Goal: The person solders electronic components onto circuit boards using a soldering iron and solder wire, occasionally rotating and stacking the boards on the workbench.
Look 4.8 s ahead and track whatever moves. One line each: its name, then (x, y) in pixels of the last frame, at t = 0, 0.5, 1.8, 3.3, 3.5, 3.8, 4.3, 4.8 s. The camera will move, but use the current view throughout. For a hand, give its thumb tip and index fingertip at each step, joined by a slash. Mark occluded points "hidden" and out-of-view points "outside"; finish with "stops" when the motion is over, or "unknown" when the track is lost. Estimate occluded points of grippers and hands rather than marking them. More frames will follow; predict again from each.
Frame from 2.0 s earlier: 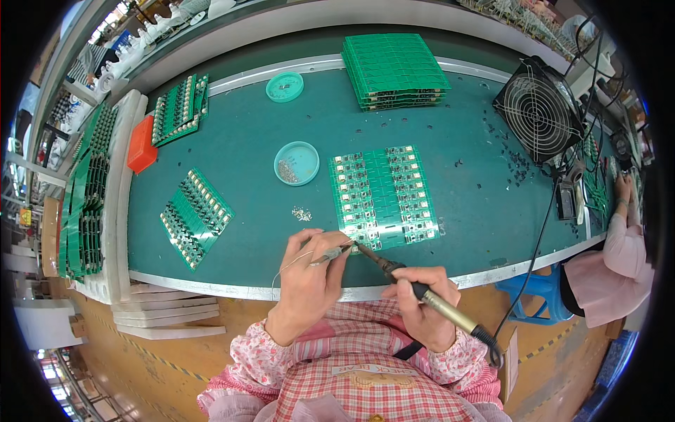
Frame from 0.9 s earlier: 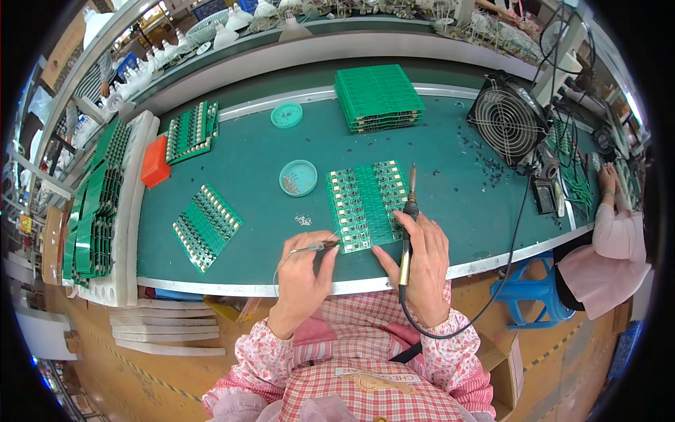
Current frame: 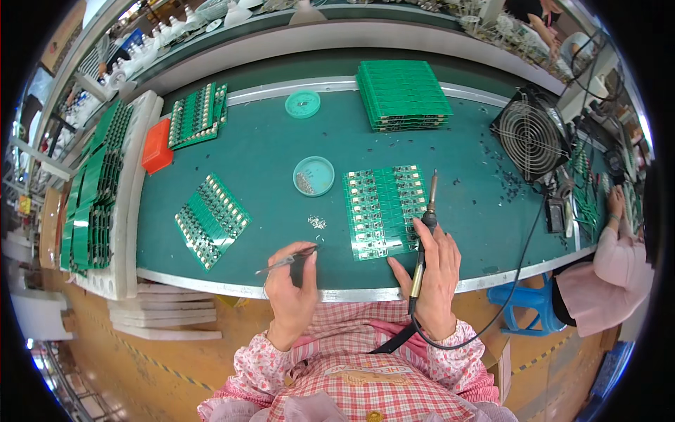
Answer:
soldering iron: (425, 237) (425, 245) (429, 242) (433, 241) (435, 266) (433, 294) (427, 299) (419, 302)
metal tweezers: (288, 260) (272, 258) (294, 252) (330, 263) stops
thin solder wire: hidden hidden (275, 261) (307, 270) stops
left hand: (308, 257)/(304, 248) (297, 259)/(291, 248) (307, 250)/(307, 244) (345, 260)/(350, 252) stops
right hand: (394, 261)/(419, 222) (393, 272)/(420, 226) (400, 268)/(426, 223) (409, 253)/(430, 221) (414, 264)/(428, 247) (415, 295)/(420, 284) (405, 301)/(411, 292) (399, 295)/(403, 288)

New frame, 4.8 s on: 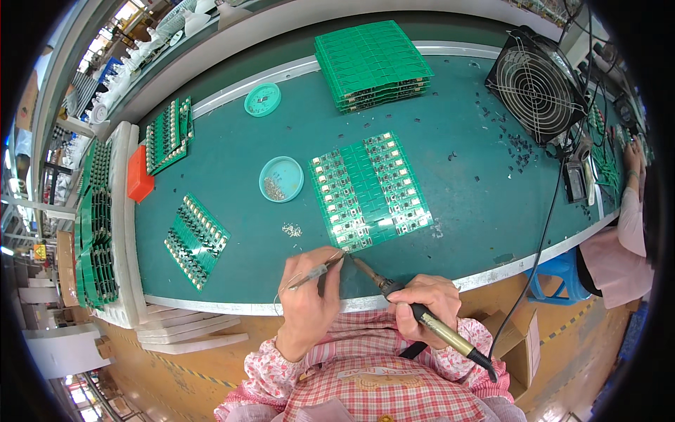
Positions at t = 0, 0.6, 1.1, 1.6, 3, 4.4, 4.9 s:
soldering iron: (417, 309) (396, 323) (420, 304) (419, 248) (569, 176) (393, 273) (424, 241)
metal tweezers: (315, 272) (318, 272) (315, 265) (312, 257) (306, 299) hidden (249, 262)
thin solder wire: (290, 280) (292, 280) (290, 274) (289, 268) hidden (317, 302) (238, 270)
green circuit board panel: (369, 192) (369, 192) (369, 192) (366, 191) (465, 200) (395, 253) (391, 255)
right hand: (393, 302)/(396, 294) (380, 310)/(381, 303) (400, 297)/(405, 291) (394, 261)/(401, 236) (536, 187)/(562, 157) (406, 299)/(388, 293) (394, 272)/(405, 236)

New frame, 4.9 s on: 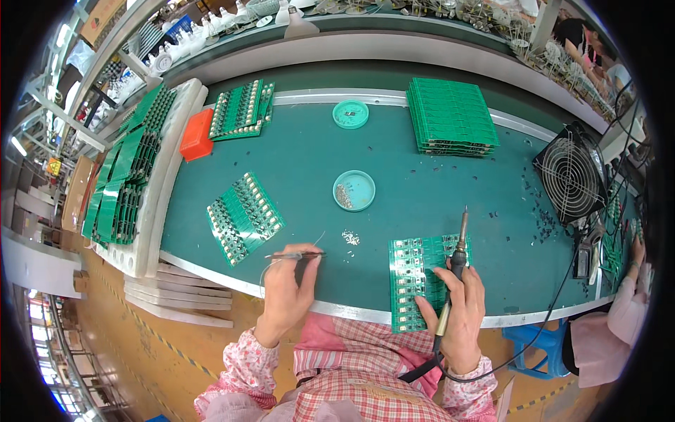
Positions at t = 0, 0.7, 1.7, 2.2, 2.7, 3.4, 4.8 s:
soldering iron: (454, 280) (450, 277) (472, 280) (473, 285) (459, 291) (455, 291) (462, 301)
metal tweezers: (295, 255) (320, 261) (359, 252) (364, 256) stops
thin solder wire: (282, 260) (298, 265) (339, 254) (341, 258) stops
left hand: (312, 262)/(313, 253) (336, 263)/(339, 255) (375, 259)/(378, 248) (375, 256)/(380, 248) stops
right hand: (419, 300)/(441, 271) (414, 300)/(434, 270) (429, 303)/(457, 271) (446, 293)/(462, 276) (446, 300)/(452, 286) (439, 290)/(445, 283) (445, 300)/(453, 289)

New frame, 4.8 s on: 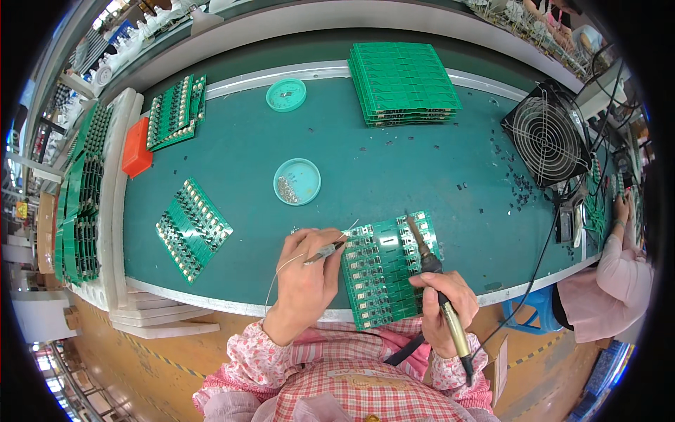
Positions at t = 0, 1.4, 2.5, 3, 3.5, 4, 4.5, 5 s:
soldering iron: (438, 287) (444, 285) (443, 288) (441, 295) (430, 299) (423, 301) (417, 299) (413, 304)
metal tweezers: (325, 251) (272, 256) (324, 258) stops
thin solder wire: (295, 257) (257, 262) (294, 263) stops
left hand: (337, 250)/(341, 239) (293, 257)/(295, 250) (337, 258)/(341, 247) stops
right hand: (419, 286)/(426, 277) (426, 282)/(433, 271) (424, 284)/(431, 274) (421, 296)/(426, 286) (418, 310)/(416, 296) (404, 300)/(404, 291) (390, 294)/(393, 284) (388, 300)/(392, 291)

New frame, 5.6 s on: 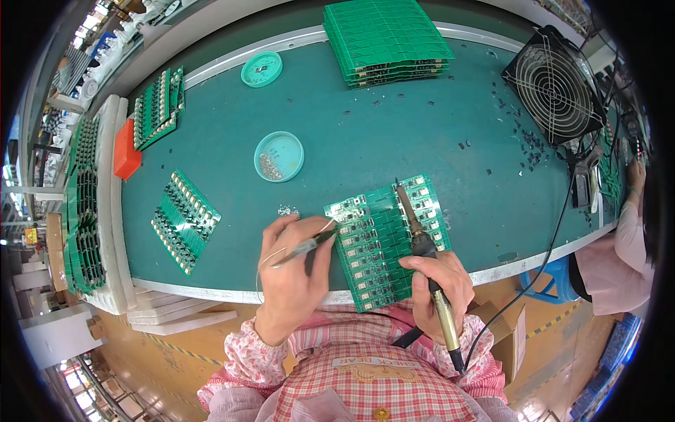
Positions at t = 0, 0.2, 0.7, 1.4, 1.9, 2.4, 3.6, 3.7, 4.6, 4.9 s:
soldering iron: (431, 272) (413, 249) (419, 239) (419, 238) (422, 252) (420, 255) (422, 277) (421, 275) (403, 291) (421, 287)
metal tweezers: (305, 247) (259, 250) (261, 249) (266, 248) (303, 242) (311, 244) (314, 244) stops
thin solder wire: (281, 251) (245, 257) (247, 255) (249, 255) (281, 250) (285, 251) stops
left hand: (322, 239)/(324, 227) (287, 244)/(287, 233) (286, 247)/(283, 234) (285, 244)/(284, 231) (325, 240)/(327, 231) (326, 237)/(330, 224) stops
right hand: (404, 274)/(412, 259) (387, 271)/(393, 243) (394, 256)/(401, 229) (395, 256)/(401, 231) (398, 260)/(405, 242) (397, 264)/(404, 247) (405, 279)/(404, 269) (403, 274)/(401, 266) (374, 282)/(379, 270) (396, 282)/(399, 271)

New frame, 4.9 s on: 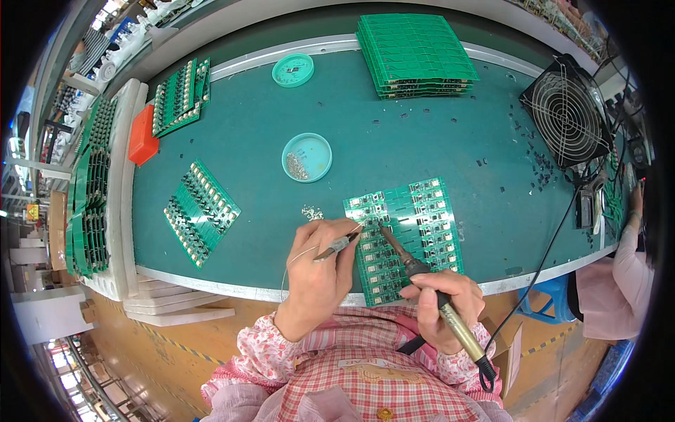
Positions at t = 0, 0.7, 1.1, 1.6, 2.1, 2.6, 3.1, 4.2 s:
soldering iron: (435, 293) (444, 281) (443, 283) (443, 281) (440, 281) (441, 283) (439, 283) (440, 303)
metal tweezers: (337, 246) (277, 244) (277, 248) (283, 251) (286, 252) (293, 251) (325, 250) (332, 253)
thin solder wire: (308, 250) (264, 250) (264, 254) (267, 257) (268, 259) (276, 258) (302, 256) (306, 258)
left hand: (348, 241)/(354, 228) (304, 239)/(305, 230) (301, 248)/(300, 238) (305, 247)/(305, 238) (306, 249)/(307, 239) (316, 248)/(318, 239) (345, 248)/(350, 240) (348, 249)/(352, 239)
right hand: (411, 288)/(415, 277) (426, 281)/(432, 269) (426, 282)/(432, 272) (427, 282)/(432, 271) (431, 286)/(432, 273) (423, 282)/(430, 271) (420, 283)/(426, 271) (425, 308)/(428, 295)

